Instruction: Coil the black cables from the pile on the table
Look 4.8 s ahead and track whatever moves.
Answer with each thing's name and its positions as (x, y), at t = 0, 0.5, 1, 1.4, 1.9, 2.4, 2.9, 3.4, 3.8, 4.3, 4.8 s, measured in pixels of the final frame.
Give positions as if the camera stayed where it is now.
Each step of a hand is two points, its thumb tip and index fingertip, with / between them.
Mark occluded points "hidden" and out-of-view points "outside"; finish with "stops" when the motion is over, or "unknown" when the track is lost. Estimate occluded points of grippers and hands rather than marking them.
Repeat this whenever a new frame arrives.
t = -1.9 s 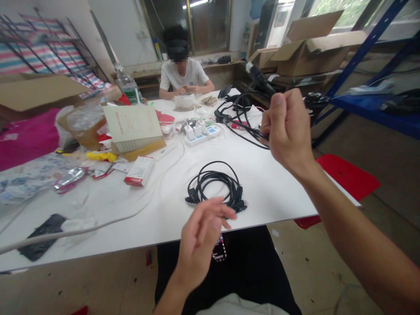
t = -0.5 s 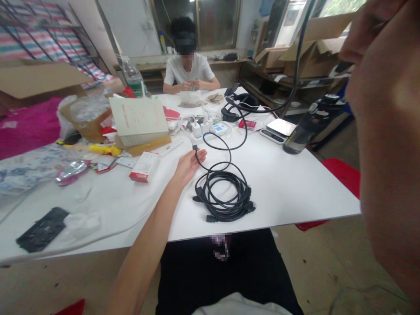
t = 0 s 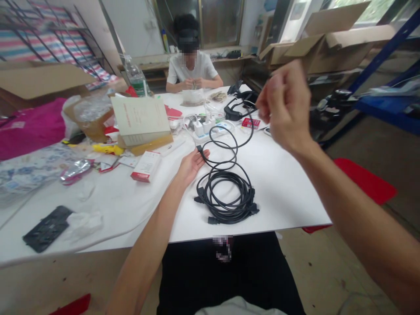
black HDMI cable: (226, 143) (220, 150) (225, 146) (237, 130) (249, 125) (215, 164) (213, 166) (214, 168) (217, 168) (222, 173) (223, 176)
black HDMI cable: (226, 196) (226, 196) (226, 196) (226, 196) (220, 177) (215, 168) (214, 169) (214, 170) (217, 170) (222, 175) (223, 178)
black HDMI cable: (226, 199) (226, 199) (226, 199) (226, 199) (220, 180) (215, 171) (213, 171) (214, 172) (217, 172) (222, 176) (223, 179)
black HDMI cable: (226, 201) (226, 201) (226, 201) (226, 201) (220, 184) (215, 174) (214, 173) (213, 173) (217, 174) (222, 178) (223, 181)
left hand: (198, 149)/(203, 149) (206, 148)/(210, 146) (224, 170)/(223, 148) (224, 179)/(227, 161) (214, 165)/(214, 156) (202, 151)/(202, 150) (208, 160)/(205, 150) (206, 159)/(204, 149) (207, 164)/(208, 152) (210, 166)/(213, 153) (202, 148)/(202, 145)
right hand: (276, 76)/(269, 93) (209, 167)/(218, 162) (216, 162)/(216, 162) (244, 133)/(240, 141) (230, 147)/(231, 147) (210, 186)/(216, 176) (209, 196)/(216, 179) (209, 197)/(214, 184) (209, 193)/(218, 182) (227, 146)/(222, 153) (252, 131)/(241, 143)

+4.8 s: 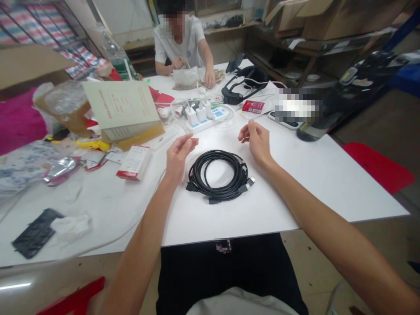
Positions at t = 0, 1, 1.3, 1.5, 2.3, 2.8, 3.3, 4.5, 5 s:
black HDMI cable: (219, 173) (219, 173) (219, 173) (219, 173) (219, 173) (214, 171) (241, 137) (256, 125) (263, 103)
black HDMI cable: (219, 175) (219, 175) (219, 175) (219, 175) (219, 175) (214, 173) (241, 138) (256, 128) (256, 128)
black HDMI cable: (219, 177) (219, 177) (219, 177) (219, 177) (219, 177) (214, 174) (241, 140) (256, 130) (256, 130)
black HDMI cable: (219, 179) (219, 179) (219, 179) (219, 179) (219, 179) (214, 176) (241, 142) (256, 132) (256, 132)
left hand: (193, 141)/(194, 137) (169, 132)/(181, 134) (169, 132)/(181, 134) (168, 132)/(180, 134) (168, 132)/(180, 134) (175, 134)/(182, 137) (175, 134)/(182, 138) (185, 138)/(189, 142) (186, 139)/(189, 142)
right hand: (253, 117)/(241, 133) (270, 109)/(255, 128) (270, 108)/(256, 127) (271, 108)/(256, 126) (245, 126)/(240, 137) (212, 202)/(219, 185) (235, 155)/(245, 147) (248, 129)/(251, 134) unknown

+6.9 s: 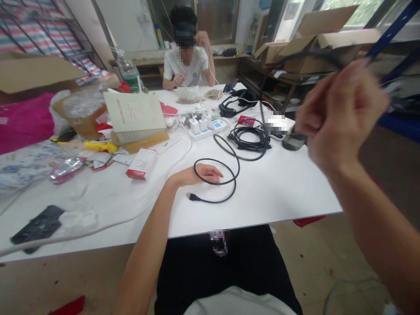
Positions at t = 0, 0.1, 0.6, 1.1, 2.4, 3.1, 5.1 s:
black HDMI cable: (226, 157) (212, 171) (205, 171) (208, 173) (216, 189) stops
black HDMI cable: (250, 136) (250, 136) (250, 136) (250, 136) (250, 136) (247, 134) (219, 124)
left hand: (220, 183)/(222, 180) (215, 172)/(216, 172) (207, 160)/(206, 162) (206, 152)/(205, 152) (204, 151)/(205, 151) (199, 144)/(200, 145) (210, 163)/(211, 162)
right hand: (324, 90)/(299, 121) (254, 143)/(252, 155) (202, 195)/(208, 184) (209, 192)/(216, 180) (236, 140)/(240, 153) (240, 144)/(247, 140) (247, 47)/(230, 70)

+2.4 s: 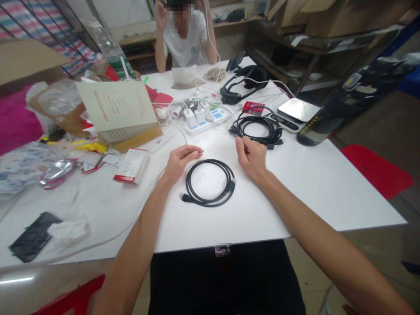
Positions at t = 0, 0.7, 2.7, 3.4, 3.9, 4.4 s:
black HDMI cable: (258, 129) (253, 127) (213, 123) (223, 131) (210, 146) (202, 143)
left hand: (200, 152)/(201, 150) (192, 144)/(196, 143) (207, 164)/(208, 163) (206, 163)/(207, 163) (204, 162)/(204, 158) (200, 153)/(195, 148)
right hand: (238, 140)/(244, 153) (244, 140)/(253, 134) outside/(224, 36) unknown

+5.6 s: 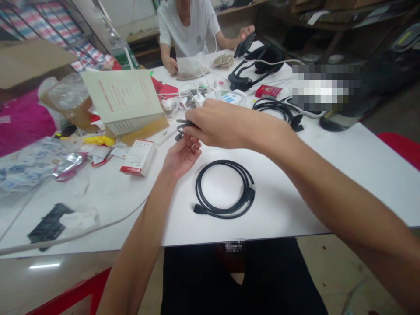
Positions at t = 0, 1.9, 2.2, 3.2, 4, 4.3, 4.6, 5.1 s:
black HDMI cable: (224, 188) (223, 193) (212, 180) (210, 178) (226, 187) stops
black HDMI cable: (197, 128) (235, 124) (218, 137) (208, 167) (227, 178) stops
left hand: (185, 129)/(192, 129) (222, 169)/(223, 163) (213, 154)/(209, 144) (205, 149)/(206, 139) (206, 135)/(214, 139) (174, 125)/(185, 129) (174, 126)/(187, 130) (177, 125)/(190, 131)
right hand: (187, 128)/(197, 128) (219, 150)/(225, 148) (210, 169)/(216, 162) (206, 200)/(221, 182) (261, 108)/(264, 115) (260, 111)/(269, 106) (249, 129)/(262, 126) (253, 123)/(258, 124)

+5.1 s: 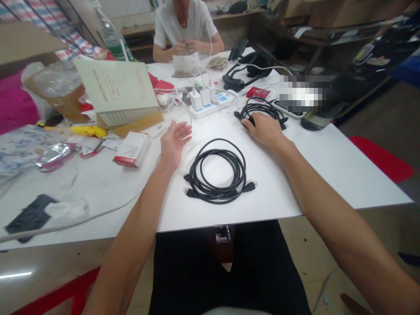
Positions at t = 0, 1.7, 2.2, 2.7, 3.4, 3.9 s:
black HDMI cable: (262, 112) (225, 77) (217, 88) (217, 93) (196, 119) (192, 70)
left hand: (174, 117)/(186, 124) (193, 125)/(192, 129) (181, 125)/(183, 126) (174, 126)/(181, 126) (168, 123)/(176, 112) (182, 121)/(192, 118)

